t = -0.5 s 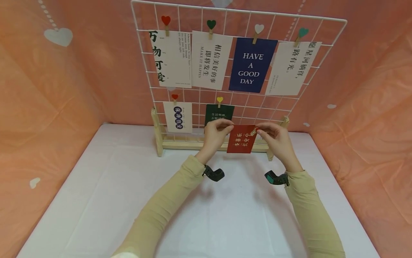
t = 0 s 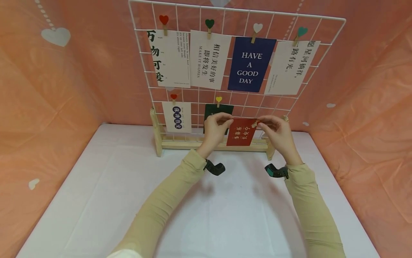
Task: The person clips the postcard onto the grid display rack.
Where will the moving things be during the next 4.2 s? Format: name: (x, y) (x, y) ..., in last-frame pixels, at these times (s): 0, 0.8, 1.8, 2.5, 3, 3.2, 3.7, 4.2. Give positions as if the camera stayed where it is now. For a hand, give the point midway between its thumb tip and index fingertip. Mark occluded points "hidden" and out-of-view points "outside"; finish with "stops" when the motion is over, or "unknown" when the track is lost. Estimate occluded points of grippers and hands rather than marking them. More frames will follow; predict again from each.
red postcard: (241, 132) (246, 125) (247, 122) stops
wooden clip with red heart: (256, 123) (257, 110) (258, 107) (255, 106) (254, 106) stops
left hand: (231, 118) (236, 111) (238, 107) stops
right hand: (256, 122) (258, 108) (259, 104) (256, 103) (254, 103) (254, 103) (252, 102) (250, 102)

